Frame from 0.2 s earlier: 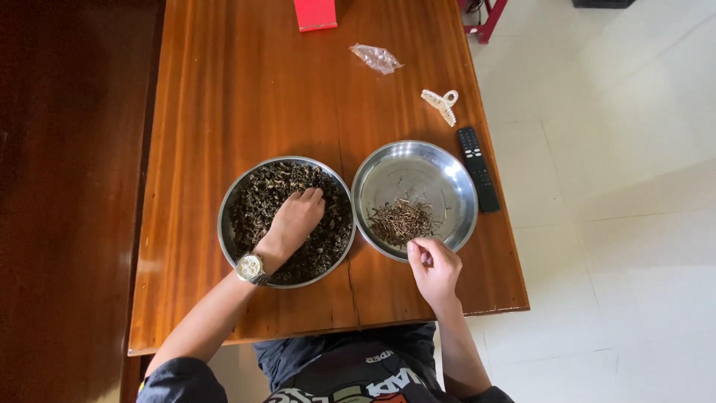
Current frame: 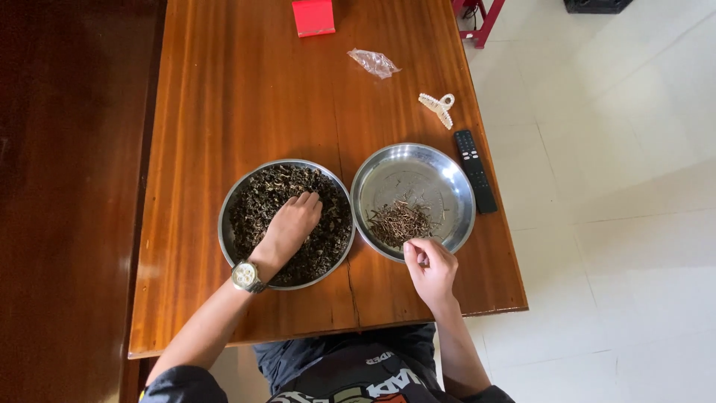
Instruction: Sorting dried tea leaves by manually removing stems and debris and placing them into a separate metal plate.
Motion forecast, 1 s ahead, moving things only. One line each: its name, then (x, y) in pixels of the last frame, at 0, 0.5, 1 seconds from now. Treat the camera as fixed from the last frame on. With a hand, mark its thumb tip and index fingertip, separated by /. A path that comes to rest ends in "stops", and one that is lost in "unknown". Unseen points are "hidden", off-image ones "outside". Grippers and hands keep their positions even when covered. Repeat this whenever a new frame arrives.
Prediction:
dried tea leaf with stem: hidden (297, 237) (309, 248)
left hand: (308, 212)/(312, 214) (294, 246)/(298, 239) (305, 257)/(308, 246)
right hand: (408, 243)/(408, 246) (356, 251)/(355, 252) (308, 253)/(311, 245)

